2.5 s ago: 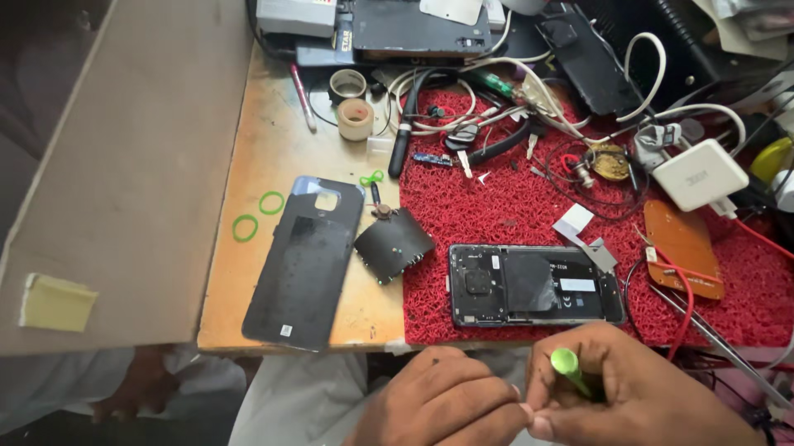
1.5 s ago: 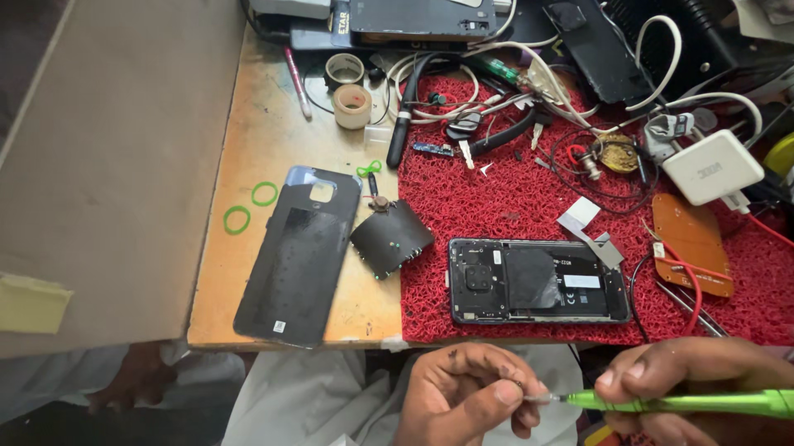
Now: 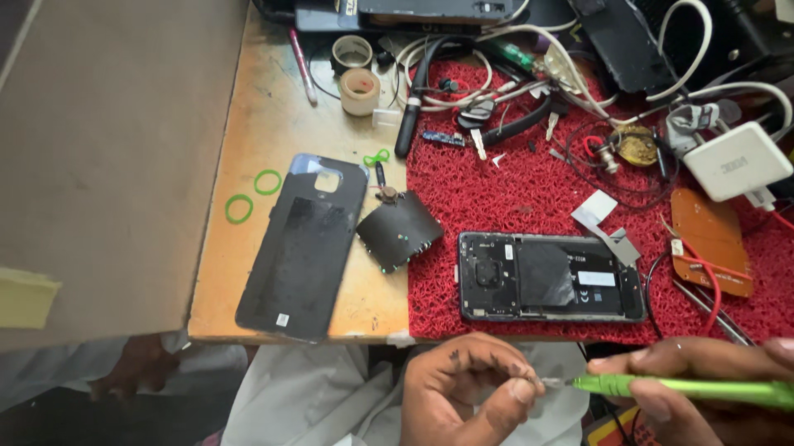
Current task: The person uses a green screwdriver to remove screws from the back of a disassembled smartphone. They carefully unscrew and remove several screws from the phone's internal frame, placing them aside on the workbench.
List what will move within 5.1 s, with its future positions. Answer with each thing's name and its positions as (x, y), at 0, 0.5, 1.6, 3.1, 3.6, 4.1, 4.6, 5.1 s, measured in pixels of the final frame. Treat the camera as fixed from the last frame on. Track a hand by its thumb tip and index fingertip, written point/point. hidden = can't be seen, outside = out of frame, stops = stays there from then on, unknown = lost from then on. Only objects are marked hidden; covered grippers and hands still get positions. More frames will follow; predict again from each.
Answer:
green screwdriver: (680, 389) (679, 386) (535, 201) (524, 217) (597, 383) (646, 384) (695, 385) (679, 393)
opened black smartphone: (551, 278) (551, 278) (532, 277) (544, 286) (567, 290) stops
left hand: (521, 381)/(516, 376) (517, 382)/(513, 371) (490, 325)/(477, 280) (479, 330)/(466, 293) (518, 392)/(525, 374) (524, 414)/(529, 395) (523, 391)/(514, 382) (535, 395)/(522, 384)
right hand: (640, 376)/(648, 368) (629, 380)/(626, 357) (506, 230)/(551, 163) (513, 248)/(521, 236) (571, 400)/(562, 399) unknown

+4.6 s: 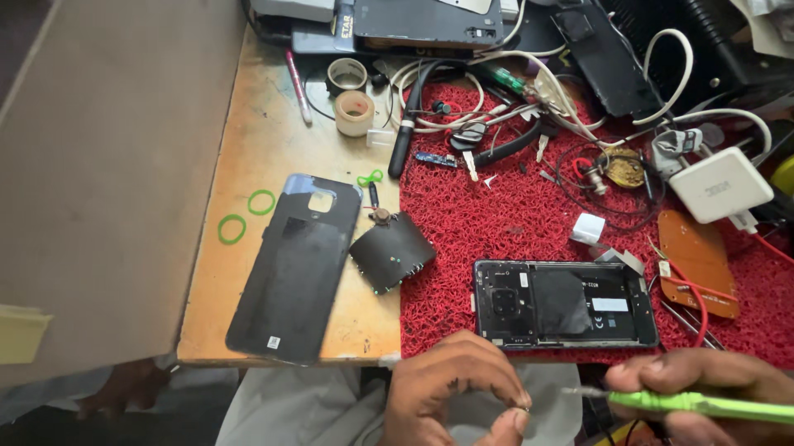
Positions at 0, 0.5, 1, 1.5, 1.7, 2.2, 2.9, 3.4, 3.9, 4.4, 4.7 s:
green screwdriver: (695, 404) (679, 412) (683, 432) (610, 441) (590, 443) (596, 444) (661, 316) (578, 228) (567, 228) (567, 230) (555, 232)
left hand: (519, 410)/(510, 401) (532, 414)/(518, 403) (526, 413)/(516, 402) (534, 430)/(525, 420) (528, 425)/(523, 414) (529, 422)/(529, 412) (514, 379)/(500, 338) (501, 347)/(492, 308) stops
right hand: (679, 395)/(662, 370) (637, 426)/(634, 402) (658, 439)/(626, 419) (657, 442)/(630, 443) (656, 439)/(628, 442) (654, 437)/(639, 436) (621, 316)/(621, 293) (547, 252)/(594, 188) (538, 253)/(578, 187) (541, 257)/(578, 196) (521, 251)/(566, 192)

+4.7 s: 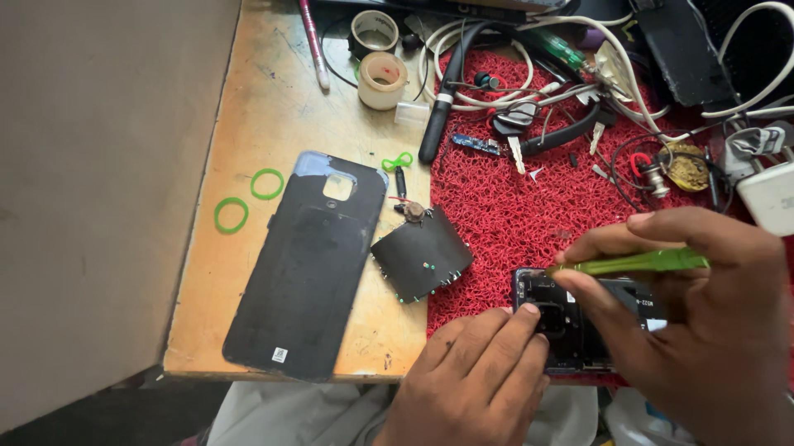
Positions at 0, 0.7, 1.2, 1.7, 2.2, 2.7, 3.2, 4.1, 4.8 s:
green screwdriver: (630, 263) (625, 256) (597, 251) (586, 270) (593, 259) (582, 270) (586, 254) (511, 286) (481, 290)
left hand: (542, 379)/(534, 334) (542, 385)/(535, 344) (541, 389)/(537, 349) (539, 389)/(535, 346) (542, 393)/(540, 351) (540, 391)/(534, 350) (544, 389)/(538, 348) (545, 394)/(537, 358) (542, 392)/(529, 362)
right hand: (579, 277)/(655, 216) (559, 251)/(656, 201) (538, 281)/(606, 231) (547, 285)/(600, 236) (546, 281)/(607, 219) (555, 297)/(592, 243) (570, 277)/(610, 228) (488, 305)/(476, 272) (466, 305)/(459, 282)

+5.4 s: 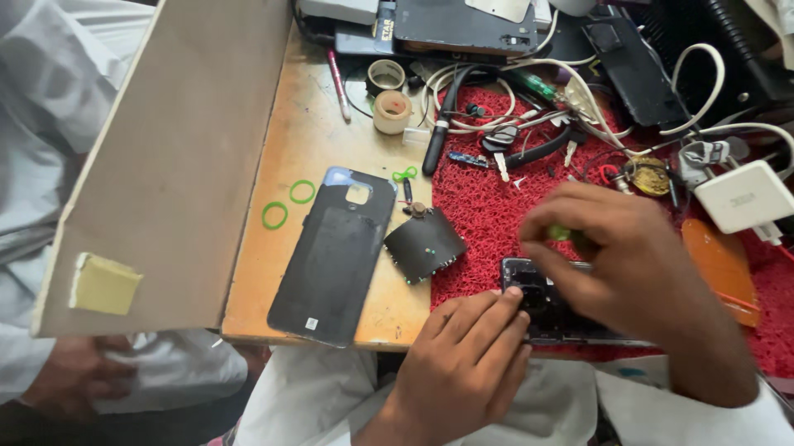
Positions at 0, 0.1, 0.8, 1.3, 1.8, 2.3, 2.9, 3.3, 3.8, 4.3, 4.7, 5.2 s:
green screwdriver: (561, 233) (582, 239) (558, 245) (558, 242) (534, 218) (652, 201) (627, 232) (608, 238) (603, 238) (599, 240) (580, 240) (584, 230)
right hand: (518, 256)/(516, 236) (544, 262)/(545, 244) (543, 274)/(536, 262) (537, 272)/(525, 249) (528, 273)/(535, 261) (654, 173)/(653, 157) (596, 247)/(659, 195) (578, 257)/(628, 205) (575, 260)/(622, 207) (552, 249)/(620, 202) (537, 257)/(589, 212) (539, 249)/(597, 203)

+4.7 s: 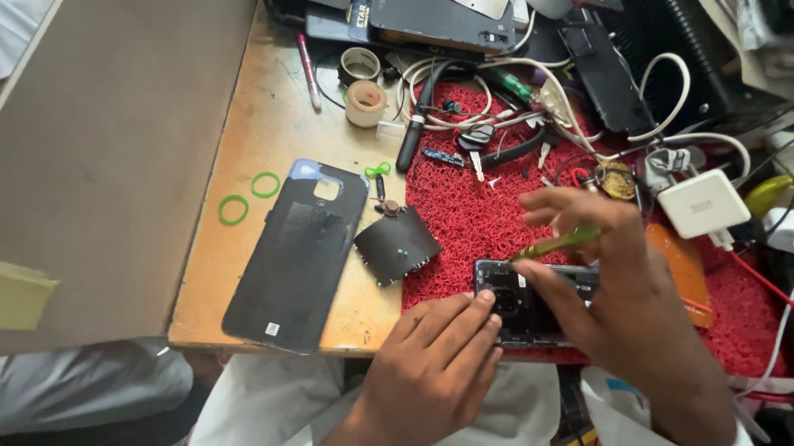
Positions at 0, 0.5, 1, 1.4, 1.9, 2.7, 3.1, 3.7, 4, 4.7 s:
green screwdriver: (555, 244) (557, 234) (552, 248) (552, 242) (547, 249) (542, 240) (562, 228) (465, 270) (459, 268) (434, 279)
left hand: (495, 355)/(491, 318) (495, 355)/(490, 318) (494, 353)/(490, 319) (493, 353)/(488, 318) (492, 354)/(488, 318) (493, 352)/(489, 318) (491, 358)/(487, 320) (482, 360)/(479, 342) (483, 362)/(481, 341) (485, 361)/(482, 337)
right hand: (511, 261)/(564, 217) (512, 251)/(571, 207) (516, 255)/(566, 215) (520, 254)/(560, 207) (524, 268)/(557, 225) (528, 259)/(555, 218) (531, 235)/(584, 194) (446, 282)/(439, 257) (443, 275)/(435, 256) (430, 296)/(419, 262)

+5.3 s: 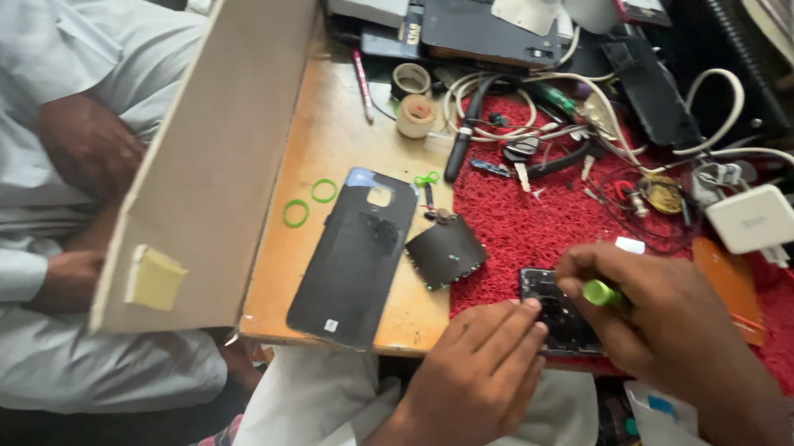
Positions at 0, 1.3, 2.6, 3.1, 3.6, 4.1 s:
green screwdriver: (600, 294) (718, 442) (720, 412) (693, 434) (706, 417) (698, 344)
left hand: (538, 363)/(538, 325) (550, 404)/(545, 389) (562, 408)/(555, 389) (561, 410)/(555, 391) (570, 412)/(558, 381) (545, 370)/(538, 336)
right hand: (567, 298)/(569, 281) (743, 440)/(704, 388) (743, 397)/outside (744, 424)/(666, 430) (673, 407)/(673, 390) (682, 364)/(738, 321)

